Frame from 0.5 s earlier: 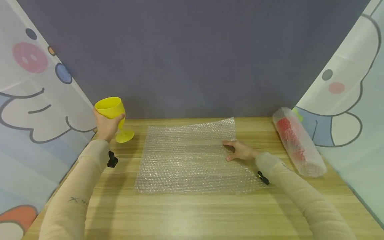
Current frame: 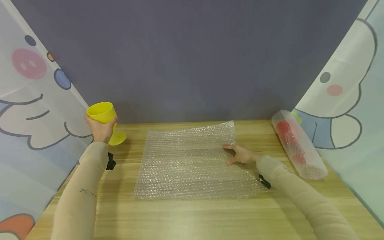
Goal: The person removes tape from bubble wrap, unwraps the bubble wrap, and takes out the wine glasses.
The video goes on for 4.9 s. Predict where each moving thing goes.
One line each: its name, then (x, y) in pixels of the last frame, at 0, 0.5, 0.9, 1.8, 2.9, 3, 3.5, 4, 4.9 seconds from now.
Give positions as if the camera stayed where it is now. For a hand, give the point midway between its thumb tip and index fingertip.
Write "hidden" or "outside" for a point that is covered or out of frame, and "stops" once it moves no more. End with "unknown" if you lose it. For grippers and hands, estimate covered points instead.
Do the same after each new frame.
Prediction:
left hand: (95, 113) (95, 114) (96, 114) (97, 119) (97, 121) stops
right hand: (225, 157) (224, 157) (224, 156) (225, 157) (225, 156) (225, 156) (225, 157) (226, 158) (227, 170)

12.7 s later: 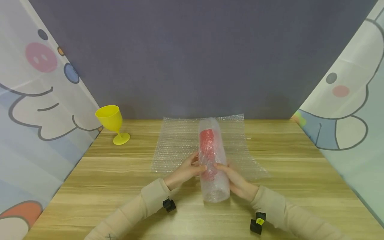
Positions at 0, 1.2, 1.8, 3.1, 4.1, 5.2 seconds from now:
left hand: (205, 160) (208, 150) (213, 151) (213, 154) stops
right hand: (214, 165) (214, 165) (222, 157) (213, 154) (212, 157) (211, 153)

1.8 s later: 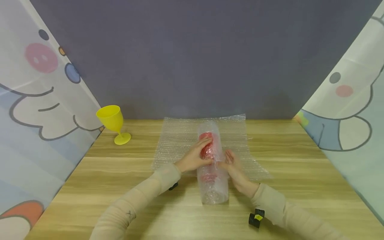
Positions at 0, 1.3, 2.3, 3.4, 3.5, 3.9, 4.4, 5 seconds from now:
right hand: (223, 158) (214, 155) stops

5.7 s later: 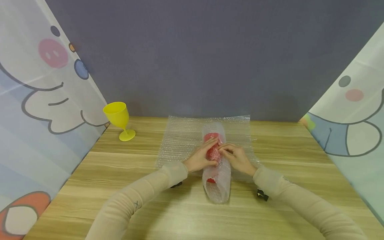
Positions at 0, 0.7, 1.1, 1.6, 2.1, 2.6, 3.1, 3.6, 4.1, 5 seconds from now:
clear bubble wrap sheet: (216, 163) (217, 163) (217, 163) (217, 163) (218, 162) (218, 162) (214, 162) (216, 162) (218, 162) (224, 164)
right hand: (220, 153) (222, 152) (223, 152) (223, 152) (224, 152) (224, 151) (223, 148) (225, 150) (234, 150) (251, 157)

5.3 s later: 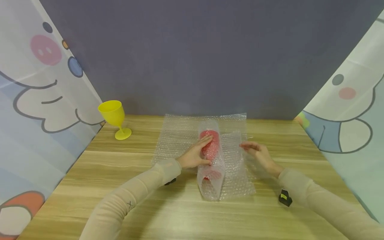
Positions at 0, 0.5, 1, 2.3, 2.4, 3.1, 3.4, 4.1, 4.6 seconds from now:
clear bubble wrap sheet: (219, 163) (219, 162) (219, 163) (215, 161) (215, 161) (215, 161) (214, 161) (209, 162) (206, 162)
red plastic wine glass: (210, 152) (210, 152) (209, 151) (201, 151) (202, 151) (198, 150) (194, 150) (185, 150) (185, 151)
right hand: (246, 148) (229, 144) (228, 161) stops

